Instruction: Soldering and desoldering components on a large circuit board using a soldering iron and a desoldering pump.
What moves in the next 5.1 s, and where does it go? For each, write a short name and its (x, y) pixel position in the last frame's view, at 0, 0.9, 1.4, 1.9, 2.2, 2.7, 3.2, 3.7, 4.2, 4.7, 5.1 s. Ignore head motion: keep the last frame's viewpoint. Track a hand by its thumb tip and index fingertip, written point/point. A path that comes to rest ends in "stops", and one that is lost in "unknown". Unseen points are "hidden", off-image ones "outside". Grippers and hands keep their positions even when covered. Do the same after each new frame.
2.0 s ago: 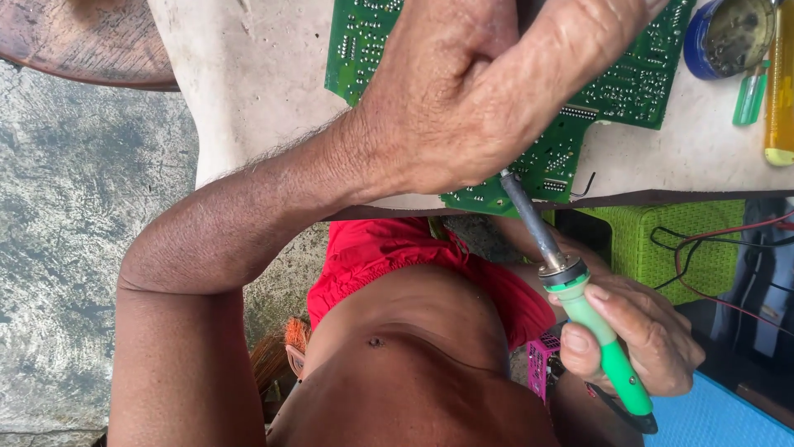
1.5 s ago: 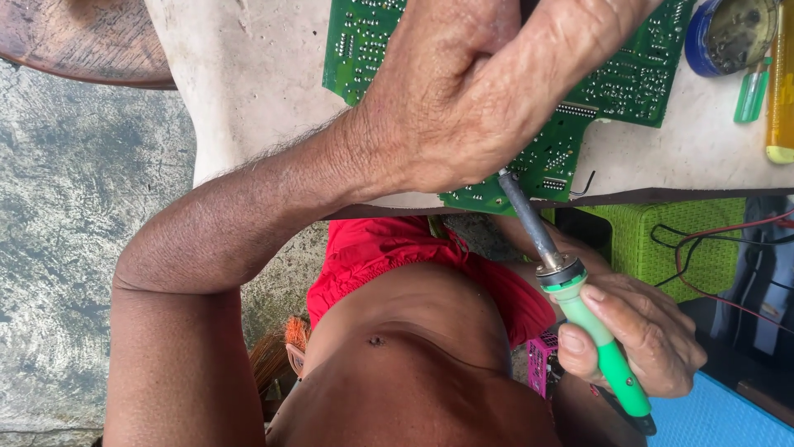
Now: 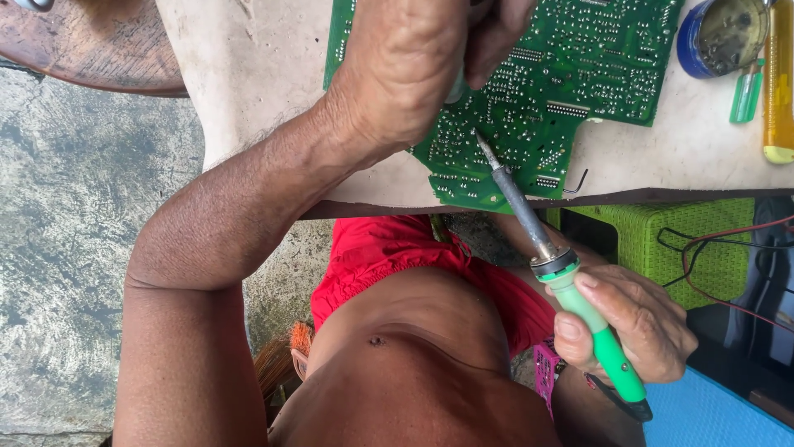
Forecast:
green-handled soldering iron: (555, 264) (556, 268) (559, 268) (783, 253) (726, 173) (717, 143) outside outside (628, 295) (569, 274) (562, 266)
silver desoldering pump: (457, 82) (475, 56) (484, 39) (529, 28) (548, 41) (558, 42) (548, 22) outside (482, 81) (491, 100) (488, 91)
left hand: outside/(471, 79) (495, 59)/(463, 73) outside/(503, 25) outside outside outside outside outside outside/(482, 67) outside/(501, 84) (529, 39)/(507, 67)
right hand: (564, 314)/(587, 281) (564, 320)/(590, 285) (569, 318)/(593, 288) (693, 292)/(674, 259) (583, 200)/(666, 230) (593, 180)/(660, 201) (698, 148)/(766, 149) outside (625, 334)/(667, 325) (573, 316)/(602, 297) (568, 311)/(592, 289)

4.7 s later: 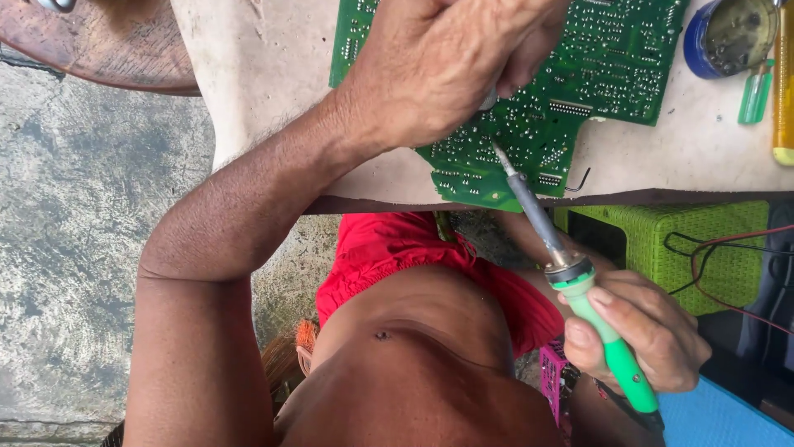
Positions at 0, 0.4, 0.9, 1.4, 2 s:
left hand: outside/(500, 82) (530, 39)/(508, 66) (553, 8)/(513, 63) outside/(515, 63) outside/(517, 64)
right hand: (573, 315)/(602, 296) (567, 310)/(592, 288) (559, 313)/(583, 293) (559, 315)/(581, 295) (582, 310)/(603, 276)

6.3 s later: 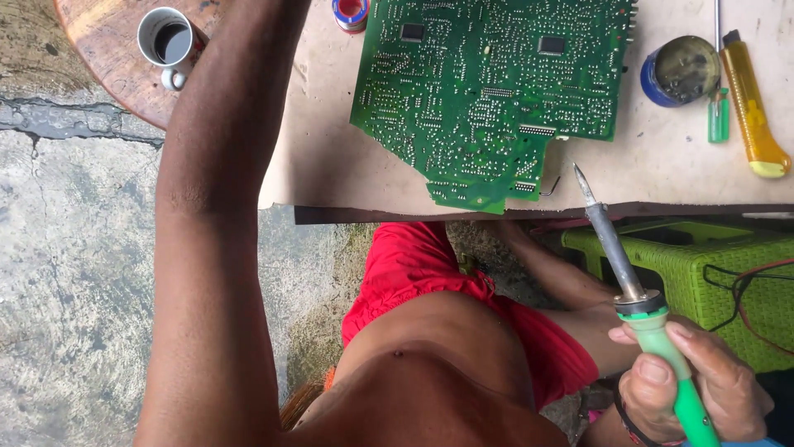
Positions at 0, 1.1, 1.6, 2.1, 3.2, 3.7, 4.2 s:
green-handled soldering iron: (640, 307) (646, 299) (647, 304) (696, 286) outside outside (698, 1)
large green circuit board: (490, 81) (490, 81) (490, 81) (490, 81) (526, 17) (536, 4) (525, 13)
left hand: (317, 15)/(301, 41) (303, 52)/(295, 73) unknown
right hand: (659, 356)/(682, 337) (663, 343)/(685, 324) (666, 354)/(688, 331) (680, 368)/(733, 337) (643, 76)/(701, 46) (652, 45)/(707, 14) (623, 70)/(652, 59)

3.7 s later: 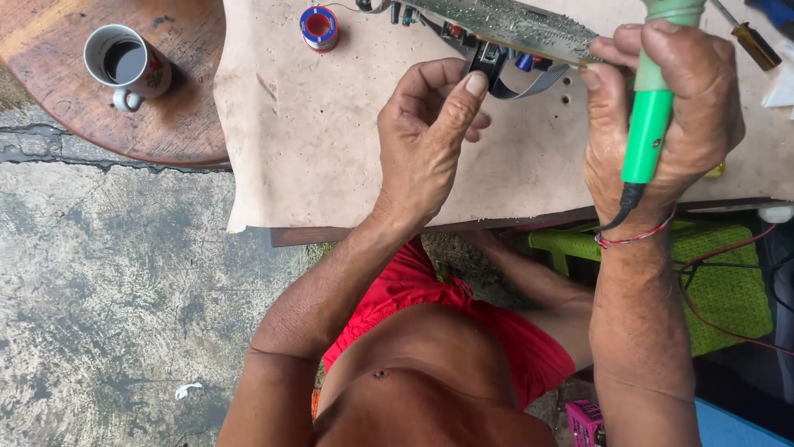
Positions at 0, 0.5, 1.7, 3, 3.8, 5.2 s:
green-handled soldering iron: (667, 15) (640, 22) (559, 138) (539, 254) stops
large green circuit board: (496, 22) (487, 31) (465, 78) (445, 99) stops
left hand: (477, 83)/(470, 74) (499, 105)/(457, 76) (438, 157)/(385, 103) (403, 180)/(367, 134) (407, 183)/(369, 137) (418, 187)/(371, 137)
right hand: (603, 61)/(649, 33) (579, 84)/(604, 73) (504, 177)/(533, 181) (562, 303)/(570, 268) (566, 316)/(568, 272) (556, 301)/(556, 268)

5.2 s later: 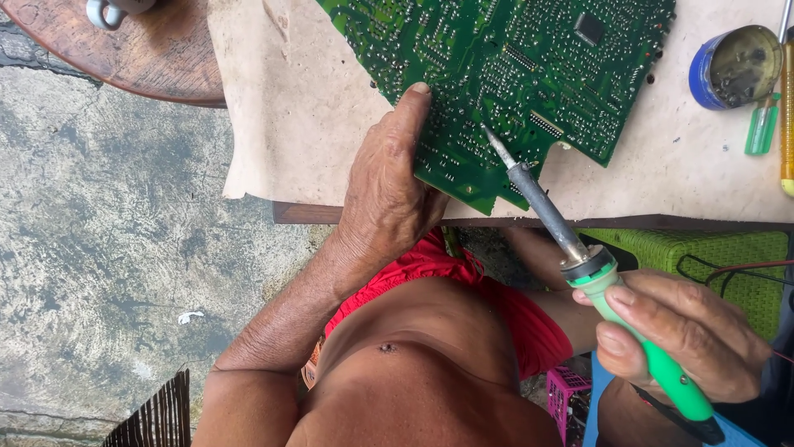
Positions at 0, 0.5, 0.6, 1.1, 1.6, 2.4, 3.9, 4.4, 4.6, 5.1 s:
green-handled soldering iron: (589, 267) (587, 268) (580, 267) (600, 286) (590, 270) (583, 261) (545, 249) (656, 298) (681, 322) (734, 199)
large green circuit board: (506, 60) (505, 61) (505, 59) (504, 59) (507, 58) (511, 56) (459, 41) outside outside outside
left hand: (457, 166)/(412, 100) (454, 166)/(409, 101) (456, 168)/(409, 102) (456, 159)/(408, 93) (467, 169)/(414, 101) (470, 191)/(423, 97) (388, 150)/(333, 58) (401, 78)/outside outside outside
right hand: (604, 326)/(615, 293) (604, 322)/(612, 292) (594, 324)/(604, 295) (607, 336)/(612, 313) (600, 325)/(611, 301) (602, 317)/(608, 292) (553, 310)/(573, 285) (617, 336)/(687, 347) (664, 366)/(739, 378) (686, 259)/(769, 244)

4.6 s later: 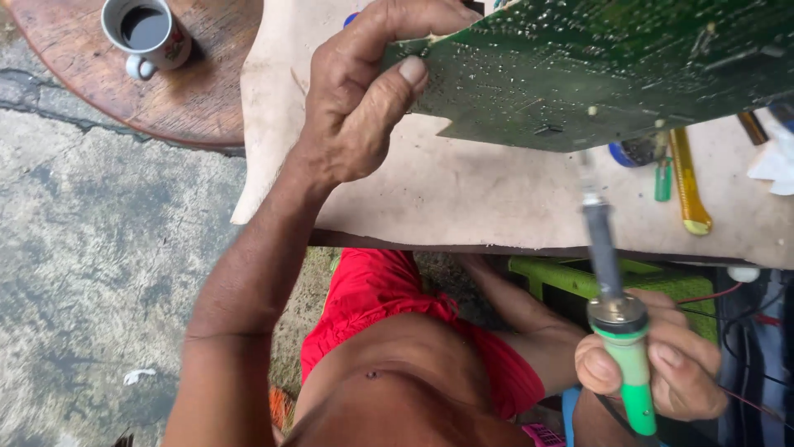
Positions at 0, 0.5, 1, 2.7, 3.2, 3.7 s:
green-handled soldering iron: (618, 317) (639, 218) (658, 201) (663, 148) (665, 128) (631, 124)
large green circuit board: (595, 68) (654, 33) (644, 26) hidden hidden outside
left hand: (422, 61)/(460, 21) outside outside unknown
right hand: (609, 354)/(663, 357) (615, 265)/(665, 247) (633, 248)/(682, 229) (653, 190)/(700, 170) (662, 171)/(701, 141) (633, 166)/(669, 132)

